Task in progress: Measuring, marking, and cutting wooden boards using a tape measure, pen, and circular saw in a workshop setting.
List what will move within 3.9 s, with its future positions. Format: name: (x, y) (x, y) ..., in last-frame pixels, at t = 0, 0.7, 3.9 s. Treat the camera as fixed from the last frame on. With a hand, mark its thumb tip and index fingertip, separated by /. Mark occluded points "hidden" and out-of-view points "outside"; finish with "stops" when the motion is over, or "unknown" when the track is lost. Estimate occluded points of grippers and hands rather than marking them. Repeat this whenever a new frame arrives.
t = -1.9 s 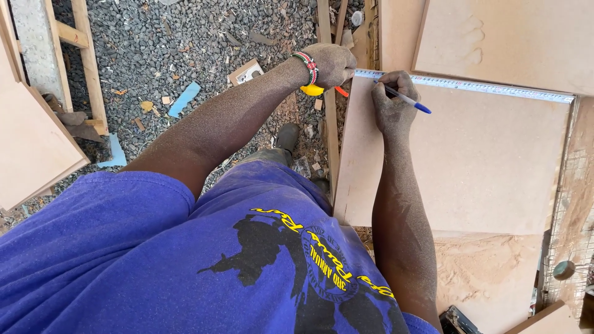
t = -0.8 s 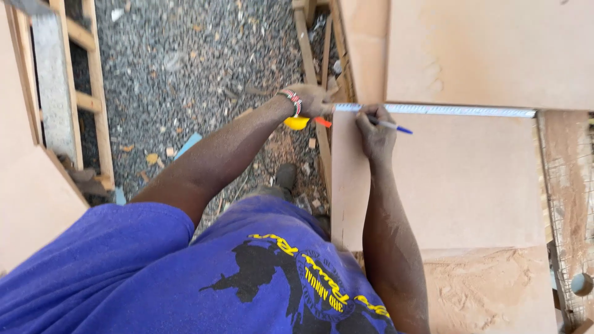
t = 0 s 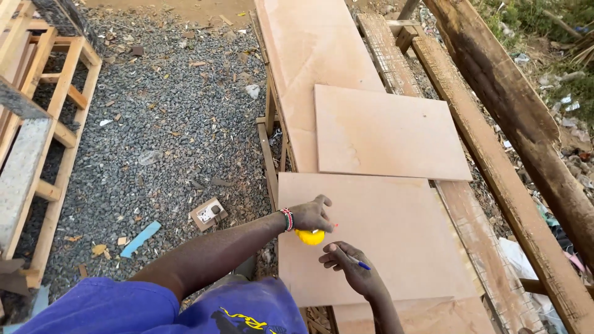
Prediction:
yellow tape measure: (311, 236) outside hidden
blue ballpoint pen: (355, 261) outside hidden
plain MDF board: (367, 238) (368, 243) (383, 237)
left hand: (330, 231)/(331, 208) outside/(368, 297) (339, 216)/(328, 195)
right hand: (331, 247)/(322, 252) outside/(394, 315) unknown

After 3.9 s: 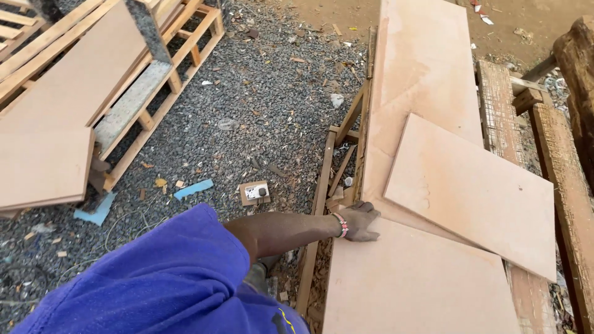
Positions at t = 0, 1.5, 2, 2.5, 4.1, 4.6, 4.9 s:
plain MDF board: (418, 283) (415, 317) (405, 308) (397, 302) (420, 293) (449, 307) (463, 243)
stained rectangular MDF board: (473, 195) (473, 195) (474, 178) (471, 177) (470, 129) (464, 173) (469, 226)
left hand: (381, 240)/(377, 216) outside (411, 150)/(409, 145) (428, 140)/(420, 116) (482, 69)/(476, 76) (429, 121)/(428, 117) (443, 169)/(427, 159)

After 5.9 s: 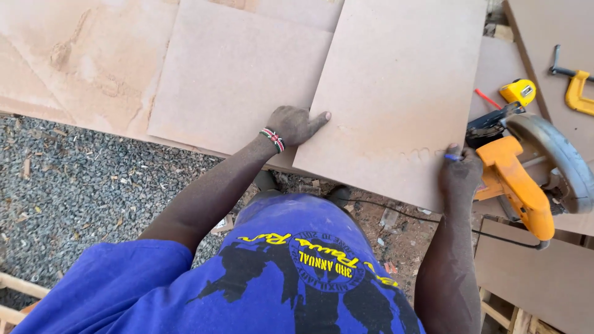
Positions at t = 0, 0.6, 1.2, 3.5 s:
blue ballpoint pen: (453, 157) (453, 160) (410, 114) (434, 144)
plain MDF board: (241, 82) (225, 82) (194, 92) (187, 130)
stained rectangular MDF board: (399, 88) (409, 86) (347, 91) (373, 97)
left hand: (327, 116)/(301, 127) (228, 85)/(198, 59) (178, 82)/(143, 65) (288, 59)/(279, 42)
right hand: (456, 141)/(449, 156) (454, 140)/(447, 151) (408, 99)/(403, 108) (432, 129)/(424, 137)

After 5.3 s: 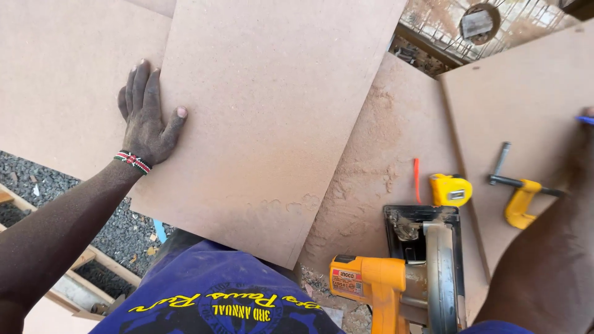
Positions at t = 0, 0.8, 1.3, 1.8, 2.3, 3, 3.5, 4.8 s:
blue ballpoint pen: (587, 120) (518, 74) (491, 113) hidden hidden hidden (249, 273) (336, 204)
stained rectangular MDF board: (265, 116) (266, 138) (266, 138) (266, 138) (266, 138) (266, 138) (266, 138) (237, 112)
yellow C-clamp: (524, 199) (524, 199) (460, 220) (338, 297) outside (63, 150) (61, 131) (61, 131)
darker MDF panel: (524, 130) (457, 106) (426, 130) stops
left hand: (182, 111)/(156, 71) (195, 107)/(163, 65) (196, 104)/(164, 67) unknown
right hand: (584, 100)/(572, 102) (499, 61)/(528, 54) (467, 106)/(504, 148) unknown

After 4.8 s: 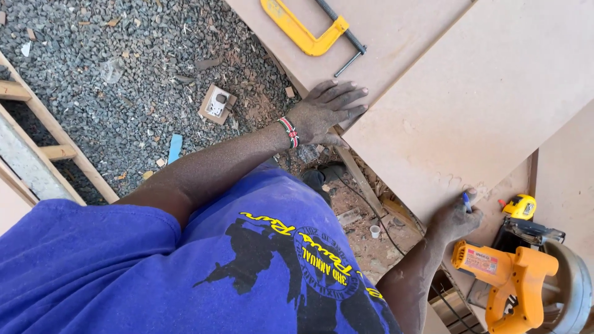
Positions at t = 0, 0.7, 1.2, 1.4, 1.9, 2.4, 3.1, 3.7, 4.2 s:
blue ballpoint pen: (466, 202) (465, 203) (466, 204) (466, 204) (465, 205) (464, 205) (469, 214) (311, 178) (308, 179)
stained rectangular MDF board: (473, 102) (472, 99) (466, 97) (466, 96) (470, 97) (464, 97) (476, 150) stops
yellow C-clamp: (314, 32) (314, 32) (314, 32) (314, 32) (314, 32) (314, 32) (314, 32) (320, 79) (317, 145)
left hand: (346, 151)/(362, 109) (346, 149)/(362, 109) (347, 149)/(361, 109) (347, 150)/(362, 110) (346, 151)/(362, 111) (346, 150)/(361, 109) (335, 94)/(350, 75) (327, 94)/(331, 66) (322, 149)/(332, 115)
right hand: (472, 190)/(461, 204) (472, 191)/(461, 206) (473, 192)/(459, 205) (473, 192)/(461, 207) (473, 193)/(462, 206) (473, 192)/(461, 206) (476, 205)/(480, 214) (294, 155)/(296, 141) (299, 171)/(301, 158)

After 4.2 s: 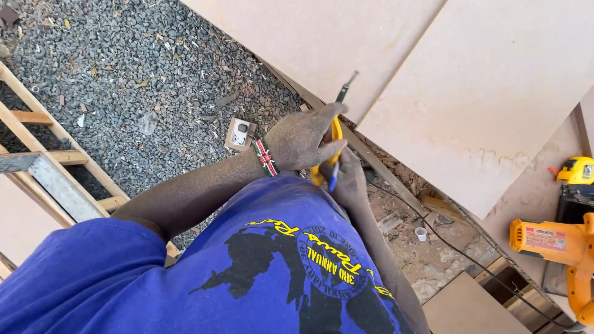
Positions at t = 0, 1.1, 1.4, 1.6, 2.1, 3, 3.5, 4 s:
blue ballpoint pen: (333, 178) (381, 198) (376, 184) (372, 179) (371, 180) (368, 183) (368, 182) (362, 190)
yellow C-clamp: (333, 139) (380, 169) (382, 155) (381, 151) (383, 150) (384, 149) (383, 148) (379, 156)
left hand: (340, 143)/(343, 109) (416, 134)/(398, 120) (415, 124)/(413, 108) (424, 118)/(423, 93) (427, 112)/(469, 68) (369, 122)/(359, 121) (375, 122)/(366, 122) (367, 130)/(358, 132)
right hand: (323, 171)/(323, 159) (369, 166)/(369, 164) (371, 155)/(368, 150) (370, 150)/(369, 146) (371, 151)/(369, 147) (373, 152)/(371, 149) (371, 152)/(369, 148) (366, 159)/(366, 156)

